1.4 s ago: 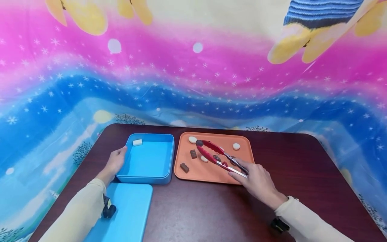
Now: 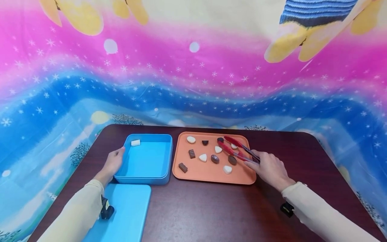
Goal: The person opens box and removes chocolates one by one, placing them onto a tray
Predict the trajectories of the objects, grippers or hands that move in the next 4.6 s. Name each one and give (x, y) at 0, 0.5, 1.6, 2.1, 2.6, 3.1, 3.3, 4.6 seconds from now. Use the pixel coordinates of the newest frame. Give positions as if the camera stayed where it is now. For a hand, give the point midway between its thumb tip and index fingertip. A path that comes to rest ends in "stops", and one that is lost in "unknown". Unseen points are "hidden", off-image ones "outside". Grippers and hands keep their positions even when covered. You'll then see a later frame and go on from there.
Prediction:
red-tipped metal tongs: (241, 151) (243, 149) (211, 160) (198, 160) (185, 160) (172, 160) (169, 160) (155, 150)
right hand: (252, 157) (250, 152) (217, 162) (204, 164) (191, 163) (178, 162) (172, 161) (161, 155)

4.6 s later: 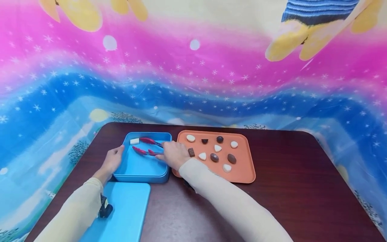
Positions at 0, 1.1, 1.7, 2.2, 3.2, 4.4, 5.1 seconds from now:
red-tipped metal tongs: (155, 149) (152, 151) (153, 152) (155, 152) (162, 155) (176, 161) (190, 163)
rectangular white chocolate: (134, 141) (131, 145) (132, 145) (133, 144) (136, 145) (149, 148) (162, 149)
right hand: (160, 153) (158, 157) (159, 156) (162, 155) (169, 159) (186, 165) (199, 167)

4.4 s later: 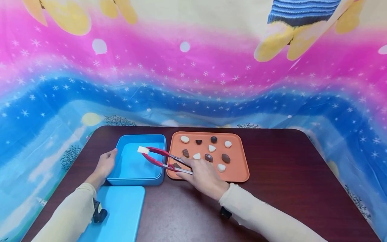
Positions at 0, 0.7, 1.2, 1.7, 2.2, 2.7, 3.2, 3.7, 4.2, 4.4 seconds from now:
red-tipped metal tongs: (170, 162) (184, 164) (194, 165) (204, 166) (212, 169) (215, 173) (217, 175) (219, 175) (222, 176) (224, 176)
rectangular white chocolate: (143, 150) (156, 151) (167, 152) (176, 152) (184, 156) (187, 158) (189, 161) (192, 163) (195, 164) (197, 163)
right hand: (179, 166) (193, 168) (203, 171) (214, 172) (220, 175) (224, 177) (227, 180) (230, 181) (232, 181) (234, 181)

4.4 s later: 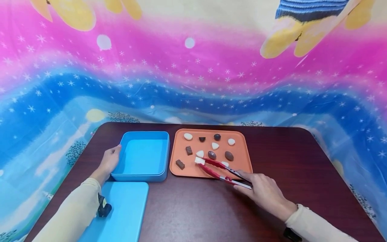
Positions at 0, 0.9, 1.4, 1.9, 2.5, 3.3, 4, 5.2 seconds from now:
red-tipped metal tongs: (227, 174) (231, 174) (235, 175) (236, 177) (241, 174) (260, 168) (269, 163) (281, 158)
right hand: (237, 179) (239, 179) (241, 178) (242, 180) (249, 181) (266, 173) (275, 169) (285, 166)

